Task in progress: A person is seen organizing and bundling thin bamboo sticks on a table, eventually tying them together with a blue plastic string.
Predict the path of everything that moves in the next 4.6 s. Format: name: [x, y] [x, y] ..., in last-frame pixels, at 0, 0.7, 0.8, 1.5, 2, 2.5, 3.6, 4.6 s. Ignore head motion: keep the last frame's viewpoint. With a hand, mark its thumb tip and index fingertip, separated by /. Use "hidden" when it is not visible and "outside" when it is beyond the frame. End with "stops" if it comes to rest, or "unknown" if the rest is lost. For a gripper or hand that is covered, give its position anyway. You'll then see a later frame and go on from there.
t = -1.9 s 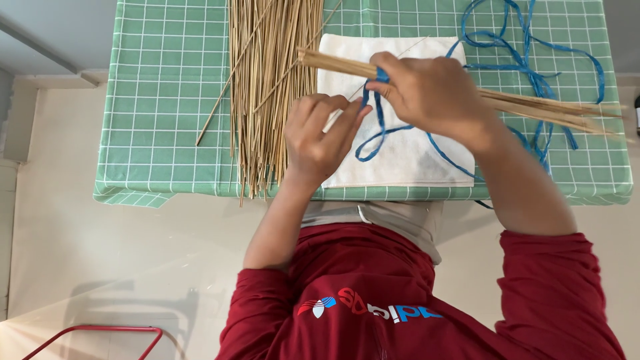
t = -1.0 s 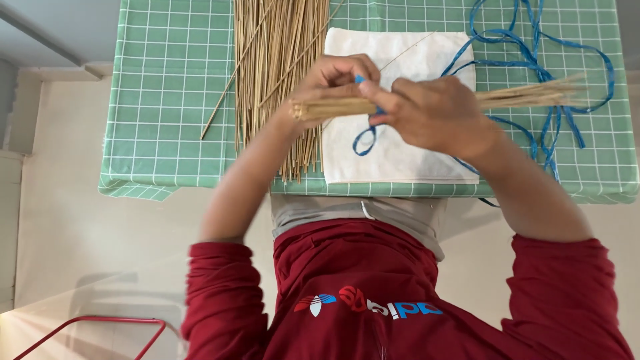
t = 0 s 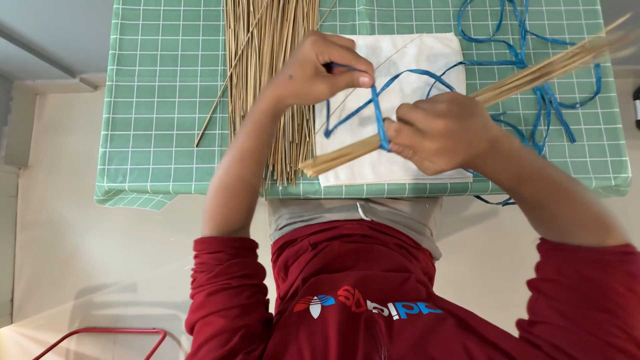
bundle of bamboo sticks: [470, 102] [429, 88] [450, 69] [444, 95] [486, 88] [499, 72] [554, 52] [479, 91]
blue plastic string: [377, 105] [411, 79] [392, 77] [383, 86] [363, 102] [383, 85] [428, 60] [364, 128]
left hand: [373, 81]/[373, 79] [378, 90]/[381, 91] [378, 95]/[381, 94] [369, 66]/[367, 80] [350, 51]/[341, 46] [376, 94]/[355, 90] [380, 135]/[367, 135] [366, 96]/[354, 93]
right hand: [392, 138]/[395, 128] [418, 87]/[413, 102] [415, 67]/[420, 64] [391, 109]/[396, 82] [384, 135]/[393, 100] [391, 96]/[406, 67] [474, 5]/outside [374, 143]/[376, 113]

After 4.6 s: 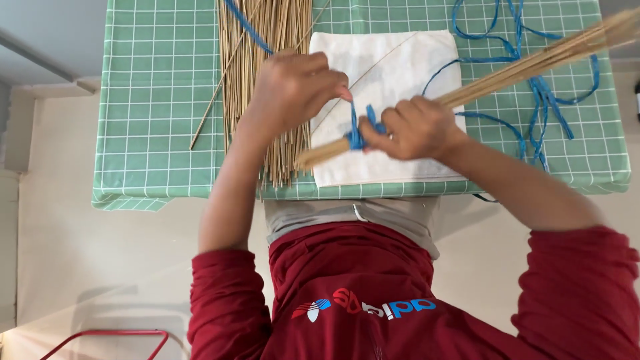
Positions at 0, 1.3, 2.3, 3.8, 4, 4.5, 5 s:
bundle of bamboo sticks: [470, 92] [466, 98] [426, 128] [422, 122] stops
blue plastic string: [356, 130] [396, 99] [349, 121] [352, 114] stops
left hand: [357, 98]/[346, 95] [371, 112]/[367, 120] [350, 101]/[341, 109] [338, 107]/[341, 109] [336, 104]/[339, 106] [340, 107]/[343, 108] [341, 109]/[344, 113]
right hand: [366, 145]/[368, 115] [402, 117]/[394, 81] [360, 121]/[360, 114] [372, 82]/[373, 84] [371, 82]/[371, 84] [369, 83]/[369, 87] [375, 80]/[375, 83]

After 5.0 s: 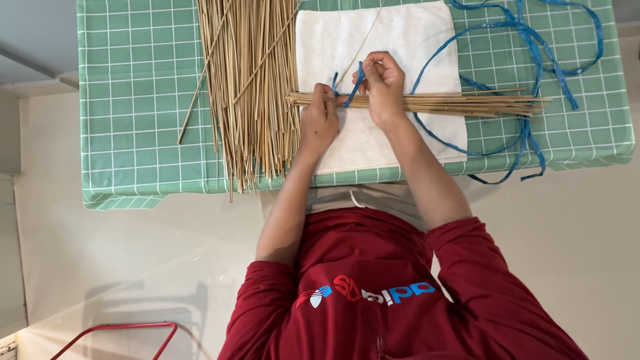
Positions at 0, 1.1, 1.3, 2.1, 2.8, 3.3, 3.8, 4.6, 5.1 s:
bundle of bamboo sticks: [415, 103] [415, 104] [414, 103] [413, 104] [413, 104] [412, 104] [411, 105] [416, 102] [422, 86]
blue plastic string: [345, 100] [335, 95] [333, 94] [330, 97] [330, 97] [329, 97] [334, 101] [332, 90] [335, 76]
left hand: [330, 93]/[334, 98] [332, 93]/[334, 89] [337, 98]/[335, 91] [330, 94]/[334, 97] [329, 96]/[332, 95] [325, 96]/[328, 93] [320, 95]/[327, 101] [307, 96]/[307, 105] [315, 96]/[280, 75]
right hand: [365, 60]/[365, 63] [340, 93]/[339, 86] [337, 94]/[348, 70] [334, 106]/[335, 93] [333, 96]/[327, 88] [334, 103]/[331, 91] [333, 88]/[333, 69] [350, 73]/[344, 55] [378, 87]/[380, 79]

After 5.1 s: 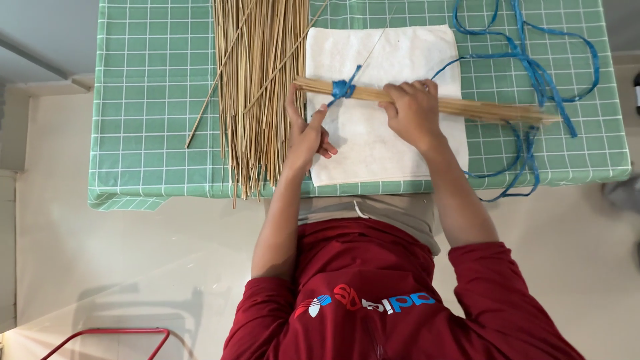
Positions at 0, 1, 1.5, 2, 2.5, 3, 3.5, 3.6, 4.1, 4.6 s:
bundle of bamboo sticks: [425, 102] [389, 73] [414, 85] [343, 102] [324, 108] [366, 91] [370, 81] [398, 69] [461, 59] [451, 76]
blue plastic string: [342, 89] [343, 143] [295, 115] [276, 46] [251, 5] outside outside outside outside outside
left hand: [323, 106]/[290, 85] [340, 165]/[352, 148] [322, 133]/[300, 81] [308, 81]/[323, 64] [290, 69]/[318, 49] [358, 72]/[352, 52] [370, 62]/[351, 54] [380, 65]/[370, 42] [358, 88]/[357, 79] [340, 98]/[340, 89]
right hand: [383, 101]/[384, 93] [392, 38]/[390, 27] [410, 53]/[422, 68] [388, 152]/[387, 142] [418, 142]/[424, 135] [459, 86]/[483, 60] [384, 145]/[395, 102] [404, 121]/[414, 88] [456, 86]/[464, 58] [445, 98]/[457, 75]

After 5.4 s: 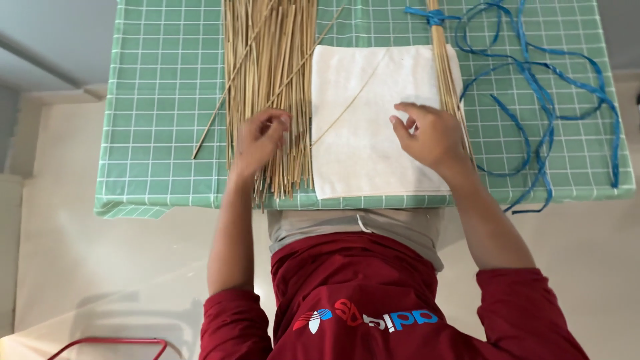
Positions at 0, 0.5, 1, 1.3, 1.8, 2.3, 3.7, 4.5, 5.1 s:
thin bamboo stick: [230, 84] [227, 87] [228, 89] [229, 84] [250, 67] [378, 101] [398, 95] [395, 94] [389, 109]
thin bamboo stick: [298, 68] [298, 68] [298, 68] [298, 68] [298, 68] [298, 68] [268, 97] [390, 103] [387, 102]
left hand: [284, 121]/[289, 117] [250, 111]/[247, 113] [225, 80]/[228, 80] [229, 82]/[227, 86] [254, 55]/[260, 57] [371, 96]/[389, 99] [266, 109]/[272, 102] [380, 172]/[384, 178] [378, 161]/[380, 175]
right hand: [394, 121]/[395, 110] [375, 143]/[375, 138] [377, 141]/[373, 139] [378, 143]/[374, 141] [378, 142]/[375, 140] [394, 132]/[380, 137] [393, 127]/[385, 130] [391, 116]/[380, 116] [383, 133]/[376, 131]

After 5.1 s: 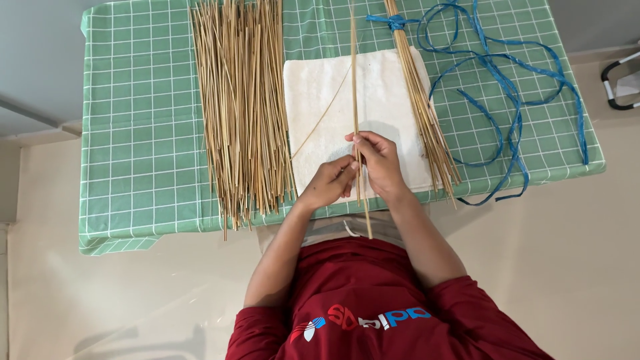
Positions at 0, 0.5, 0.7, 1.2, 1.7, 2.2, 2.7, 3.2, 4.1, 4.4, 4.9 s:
thin bamboo stick: [356, 115] [331, 122] [328, 122] [324, 151] [338, 164] [341, 169] [347, 160] [371, 136] [375, 134] [373, 136] [379, 134]
thin bamboo stick: [356, 108] [327, 112] [324, 114] [320, 143] [333, 156] [338, 163] [339, 144] [372, 118] stops
thin bamboo stick: hidden hidden hidden hidden hidden hidden hidden hidden [238, 104] [249, 96] [370, 131]
left hand: [354, 166]/[358, 179] [318, 99]/[338, 104] [310, 97]/[329, 97] [278, 87]/[296, 103] [278, 76]/[292, 93] [291, 75]/[292, 92] [280, 93]/[273, 69] [250, 140]/[249, 133] [242, 135]/[227, 111] [237, 142]/[234, 121] [367, 199]/[372, 194]
right hand: [355, 138]/[348, 137] [349, 165]/[343, 166] [349, 173]/[340, 176] [351, 193]/[337, 198] [356, 190]/[354, 209] [363, 201]/[345, 209] [345, 163]/[329, 160] [366, 130]/[358, 123] [369, 132]/[359, 125] [369, 132]/[360, 124] [374, 128]/[364, 123]

